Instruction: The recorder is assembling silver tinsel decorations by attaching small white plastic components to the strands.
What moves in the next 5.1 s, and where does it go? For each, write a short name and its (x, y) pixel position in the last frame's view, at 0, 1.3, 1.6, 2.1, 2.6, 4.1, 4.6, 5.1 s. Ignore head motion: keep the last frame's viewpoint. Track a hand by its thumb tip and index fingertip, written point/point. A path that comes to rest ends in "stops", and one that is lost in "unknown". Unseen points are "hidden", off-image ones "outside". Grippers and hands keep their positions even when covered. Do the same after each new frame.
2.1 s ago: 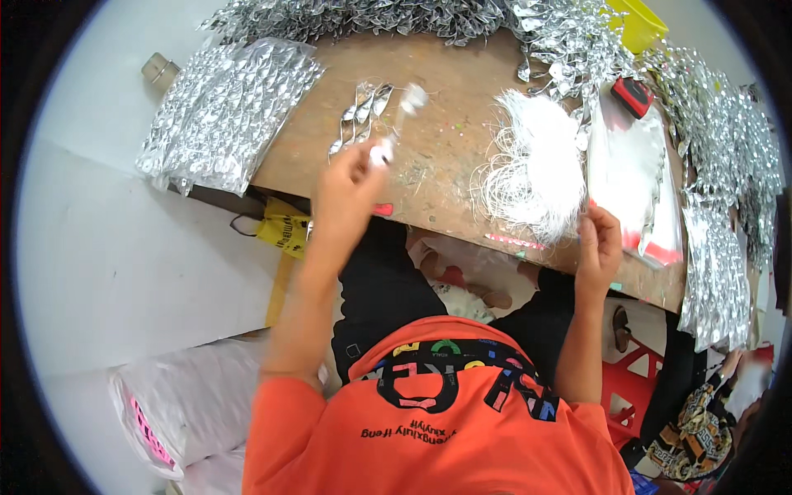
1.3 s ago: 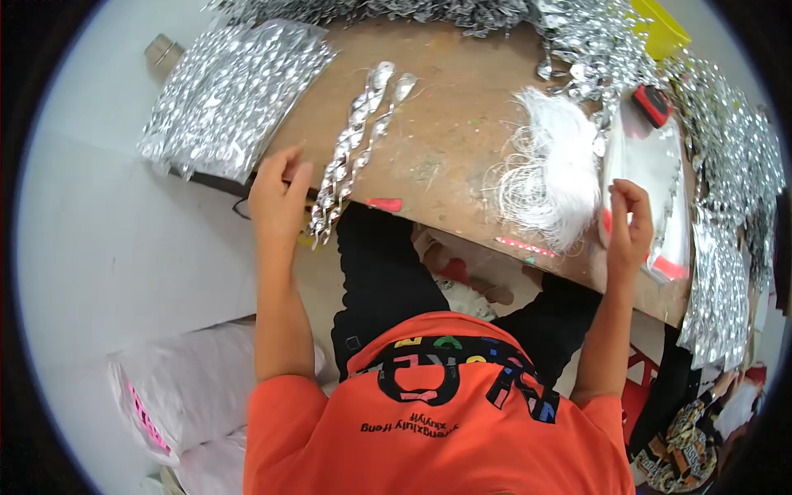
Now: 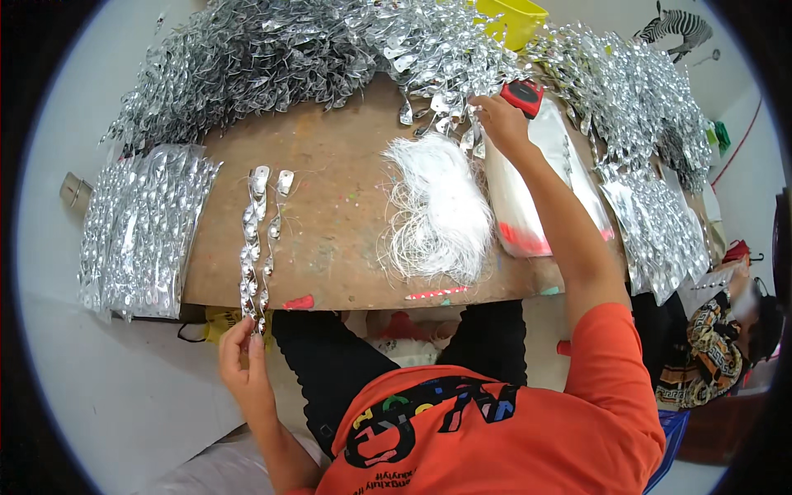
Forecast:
twisted silver strip: (471, 124) (423, 221) (416, 358) (334, 322) (327, 323) (393, 303) (400, 303) (417, 304)
thin white string: hidden hidden hidden hidden hidden (411, 312) (436, 303) (430, 307)
left hand: (254, 339)/(248, 323) (366, 314)/(361, 282) (403, 365)/(419, 347) (348, 330)/(343, 311) (320, 332)/(337, 313) (411, 314)/(412, 316) (409, 318)/(414, 302) (412, 325)/(424, 304)
right hand: (480, 114)/(473, 107) (437, 230)/(437, 201) (417, 339)/(402, 325) (474, 291)/(472, 285) (394, 241)/(385, 237) (424, 315)/(416, 297) (457, 309)/(456, 306) (448, 308)/(451, 306)

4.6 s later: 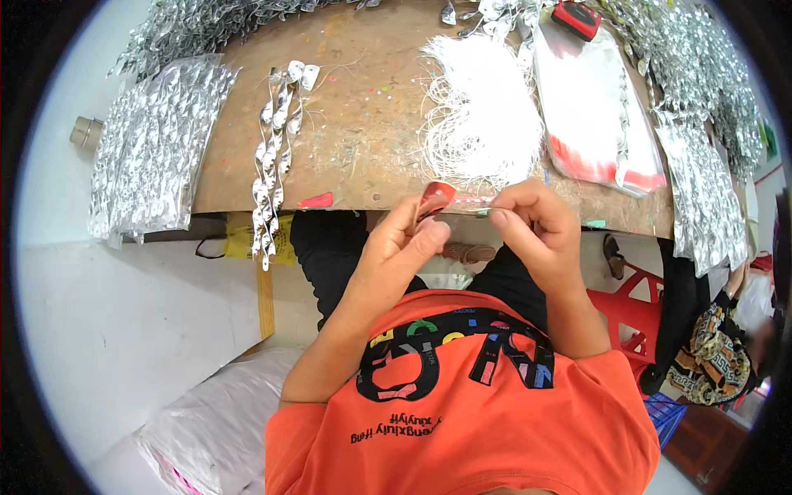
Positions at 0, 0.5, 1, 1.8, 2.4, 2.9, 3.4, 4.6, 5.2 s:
twisted silver strip: (432, 204) (452, 206) (449, 204) (431, 234) (440, 243) (441, 243) hidden (382, 258) (323, 306)
thin white string: (474, 209) (467, 212) (467, 214) (464, 211) (467, 214) (467, 215) (483, 206) (436, 221) (443, 238)
left hand: (441, 222)/(448, 207) (444, 228)/(460, 209) (438, 224)/(457, 211) (457, 243)/(461, 210) (444, 209)/(454, 211) (447, 212)/(455, 207) (466, 205)/(467, 200) (382, 267)/(377, 263) (430, 247)/(434, 242)
right hand: (498, 219)/(497, 215) (488, 217)/(492, 213) (486, 219)/(490, 217) (483, 211)/(482, 204) (482, 216)/(479, 209) (481, 217)/(479, 212) (490, 210)/(480, 189) (484, 176)/(473, 184) (457, 229)/(445, 226)

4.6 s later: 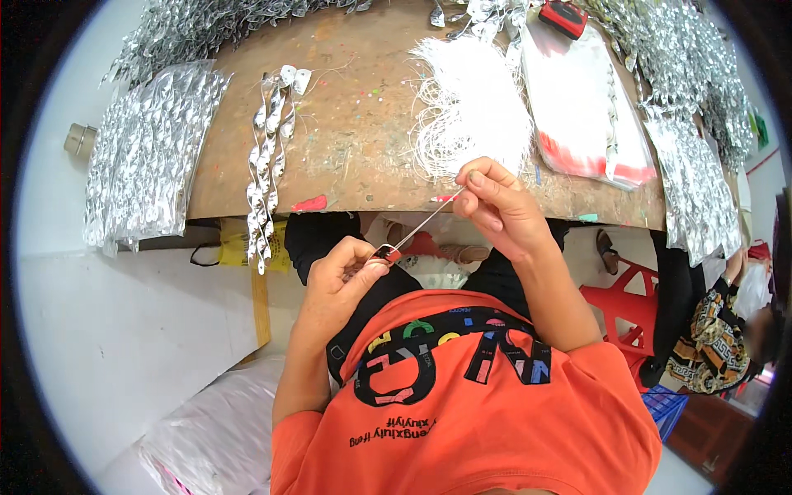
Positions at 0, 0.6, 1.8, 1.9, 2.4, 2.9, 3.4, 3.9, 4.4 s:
twisted silver strip: (377, 257) (318, 309) (330, 298) (329, 297) (326, 299) (329, 299) (333, 294) (326, 303) (328, 301)
thin white string: (429, 219) (438, 235) (448, 236) (448, 235) (442, 232) (448, 231) (439, 231) (453, 241) (442, 236)
left hand: (377, 267)/(373, 263) (425, 244)/(429, 239) (433, 249)/(438, 242) (431, 244)/(437, 236) (430, 238)/(436, 231) (434, 238)/(437, 238) (435, 238)/(438, 235) (433, 240)/(437, 237) (433, 232)/(434, 232)
right hand: (476, 173)/(465, 181) (451, 225)/(439, 223) (454, 237)/(454, 228) (457, 235)/(457, 228) (453, 236)/(452, 232) (462, 239)/(457, 228) (453, 234)/(452, 225) (463, 227)/(459, 214) (458, 233)/(455, 226)

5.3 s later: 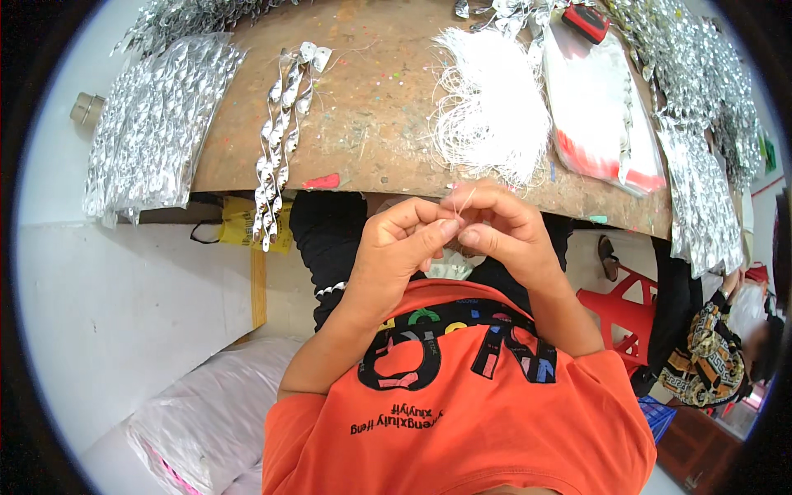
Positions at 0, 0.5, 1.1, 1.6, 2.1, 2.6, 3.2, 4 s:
twisted silver strip: (333, 288) (335, 288) (315, 106) (269, 127) stops
twisted silver strip: hidden hidden hidden hidden (535, 44) (538, 16) (474, 283) (376, 201)
left hand: (450, 225)/(453, 221) (458, 245)/(470, 237) (338, 154)/(332, 143) (268, 111)/(266, 114) (258, 139)/(256, 127) (277, 149)/(271, 121) (421, 270)/(461, 232) (364, 203)/(391, 195)
right hand: (466, 235)/(453, 206) (469, 191)/(475, 191) (579, 148)/(576, 136) (552, 113)/(549, 104) (550, 43)/(536, 36) (552, 36)/(540, 24) (513, 229)/(509, 219) (496, 185)/(493, 177)

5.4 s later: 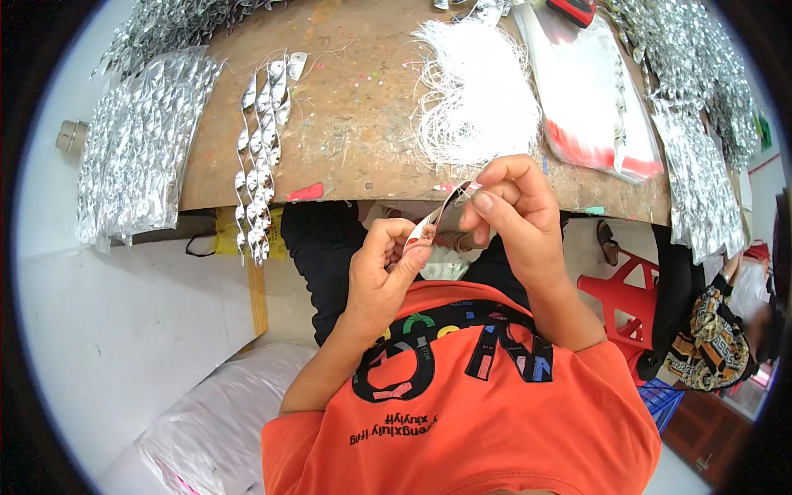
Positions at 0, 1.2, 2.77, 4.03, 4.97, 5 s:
twisted silver strip: (424, 231) (454, 231) (364, 281) (323, 316) (328, 309) (327, 309)
thin white string: (470, 189) (464, 225) (421, 230) (448, 225) (438, 226) (439, 229)
left hand: (425, 249)/(416, 233) (445, 228)/(452, 212) (372, 294)/(381, 258) (422, 250)/(426, 243) (428, 237)/(434, 228) (428, 236)/(434, 227)
right hand: (484, 196)/(484, 180) (477, 222)/(475, 208) (469, 187)/(459, 194) (472, 200)/(457, 186) (457, 227)/(457, 224) (456, 228)/(457, 225)

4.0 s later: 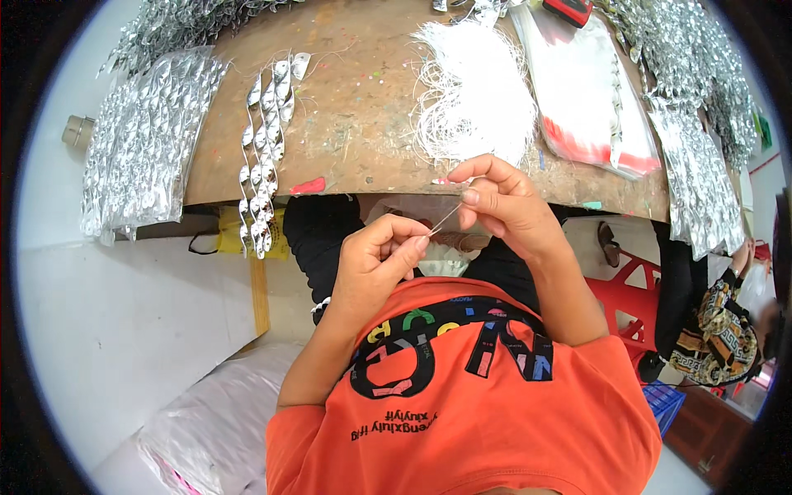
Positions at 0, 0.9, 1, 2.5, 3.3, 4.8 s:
thin white string: (447, 217) (437, 217) (438, 220) (437, 223) (449, 223) (456, 231)
left hand: (421, 242)/(425, 235) (426, 228)/(432, 220) (426, 227)/(432, 219) (425, 222)/(433, 222) (432, 220)/(437, 221) (448, 253)/(454, 248)
right hand: (469, 192)/(455, 179) (455, 217)/(455, 215) (454, 218)/(454, 215) (452, 223)/(447, 218) (459, 214)/(458, 214) (451, 200)/(456, 196)

